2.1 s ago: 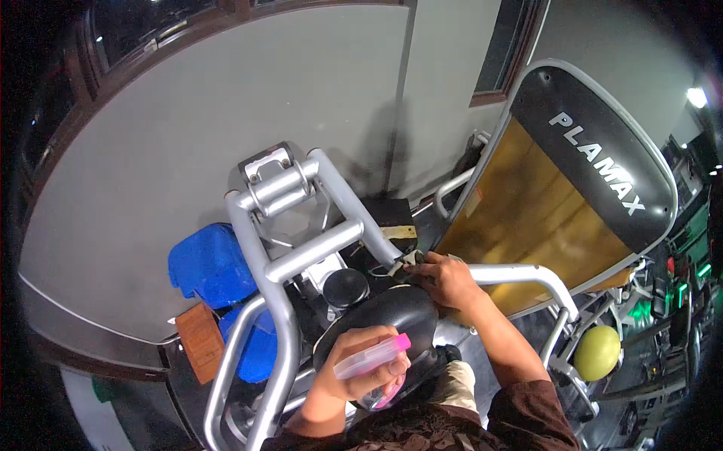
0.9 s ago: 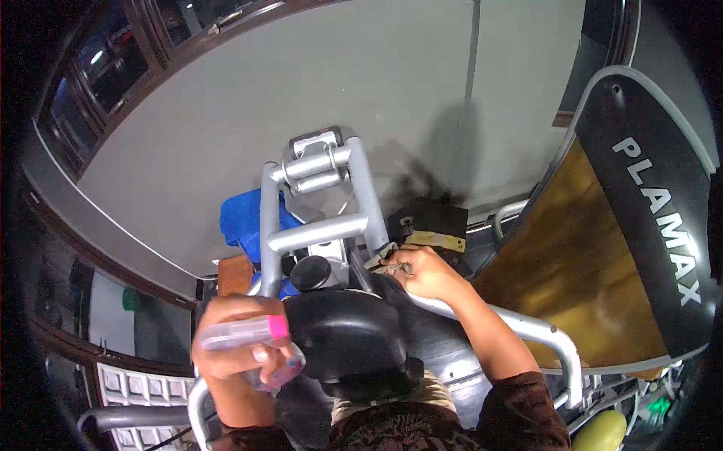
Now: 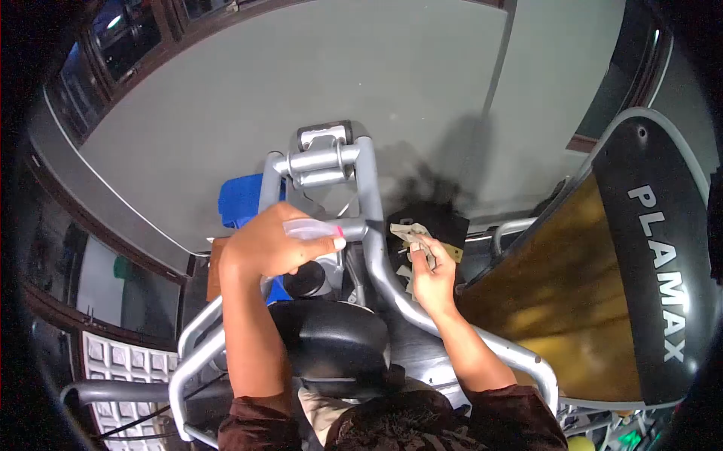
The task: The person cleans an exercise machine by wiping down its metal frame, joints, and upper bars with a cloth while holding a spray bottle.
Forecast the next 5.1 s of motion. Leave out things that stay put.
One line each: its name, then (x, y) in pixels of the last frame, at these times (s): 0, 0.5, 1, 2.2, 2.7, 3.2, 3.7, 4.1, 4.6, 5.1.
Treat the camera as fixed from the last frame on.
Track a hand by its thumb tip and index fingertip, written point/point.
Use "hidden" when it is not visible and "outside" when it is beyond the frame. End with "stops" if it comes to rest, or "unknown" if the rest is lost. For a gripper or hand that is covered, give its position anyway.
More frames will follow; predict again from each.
small gray-beige cloth: (413, 240) (408, 243) (405, 236) (367, 249) (368, 232) (369, 270) (384, 293) (362, 229) (365, 269) (367, 273)
right hand: (413, 244)/(412, 236) (407, 253)/(405, 244) (407, 247)/(405, 235) (369, 269)/(365, 260) (365, 252)/(364, 246) (376, 274)/(370, 268) (390, 307)/(390, 304) (363, 236)/(363, 234) (372, 278)/(370, 275) (378, 297)/(374, 289)

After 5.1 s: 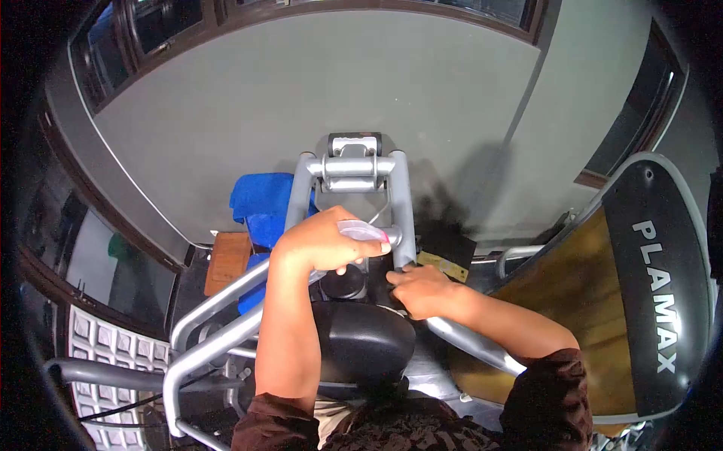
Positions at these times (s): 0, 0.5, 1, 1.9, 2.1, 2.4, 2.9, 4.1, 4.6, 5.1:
small gray-beige cloth: (398, 282) (398, 281) (399, 267) (404, 265) (404, 238) (410, 283) (410, 284) (419, 278) (418, 263) (422, 255)
right hand: (407, 305)/(403, 298) (407, 303)/(405, 299) (408, 280)/(398, 276) (411, 273)/(403, 268) (409, 251)/(406, 243) (418, 296)/(409, 287) (420, 297)/(411, 290) (426, 289)/(425, 286) (418, 268)/(419, 280) (412, 257)/(414, 262)

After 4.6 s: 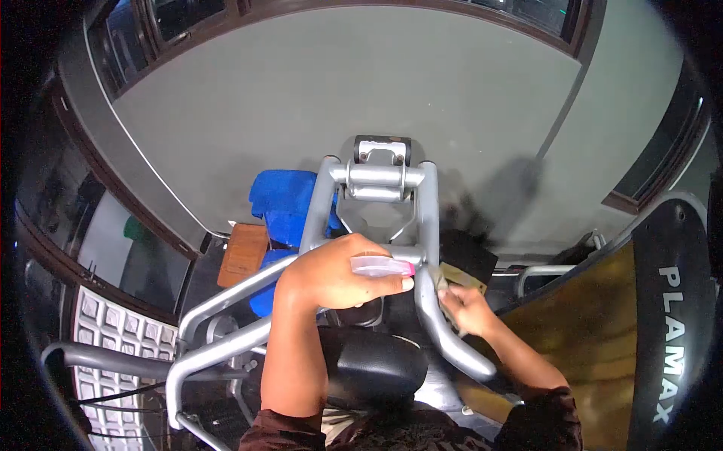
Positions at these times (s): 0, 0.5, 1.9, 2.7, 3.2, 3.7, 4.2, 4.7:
clear spray bottle with pink nozzle: (382, 267) (381, 263) (423, 423) (379, 414) stops
small gray-beige cloth: (441, 288) (446, 279) (492, 339) (426, 313) (447, 354) (443, 343) (423, 302) (449, 352)
left hand: (408, 285)/(388, 287) (409, 284)/(396, 281) (447, 418)/(424, 420) (404, 415)/(393, 418) (403, 417)/(396, 417) (401, 417)/(394, 417) stops
right hand: (440, 294)/(440, 306) (435, 282)/(436, 284) (500, 349)/(499, 351) (432, 321)/(425, 309) (458, 360)/(449, 352) (447, 361)/(442, 351) (427, 309)/(424, 300) (453, 367)/(448, 360)

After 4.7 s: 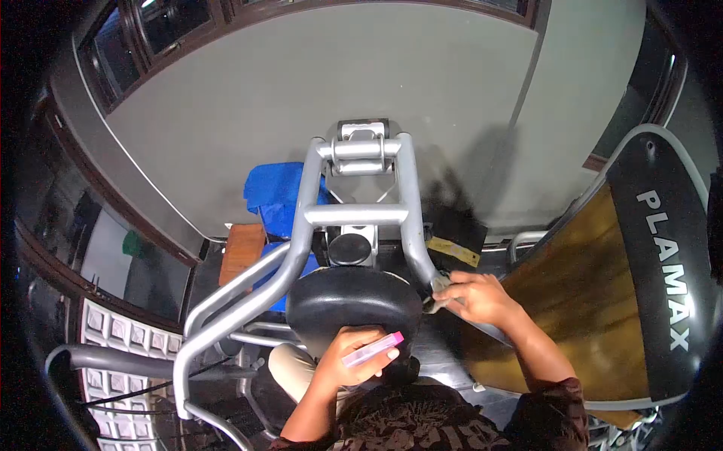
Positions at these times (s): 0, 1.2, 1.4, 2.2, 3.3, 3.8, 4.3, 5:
small gray-beige cloth: (439, 291) (422, 272) (440, 297) (427, 247) (426, 282) (427, 273) (406, 251) (419, 240)
right hand: (446, 306)/(440, 299) (436, 288)/(425, 277) (456, 305)/(444, 299) (438, 267)/(430, 260) (440, 297)/(432, 291) (431, 294)/(432, 290) (417, 267)/(411, 258) (420, 253)/(417, 239)

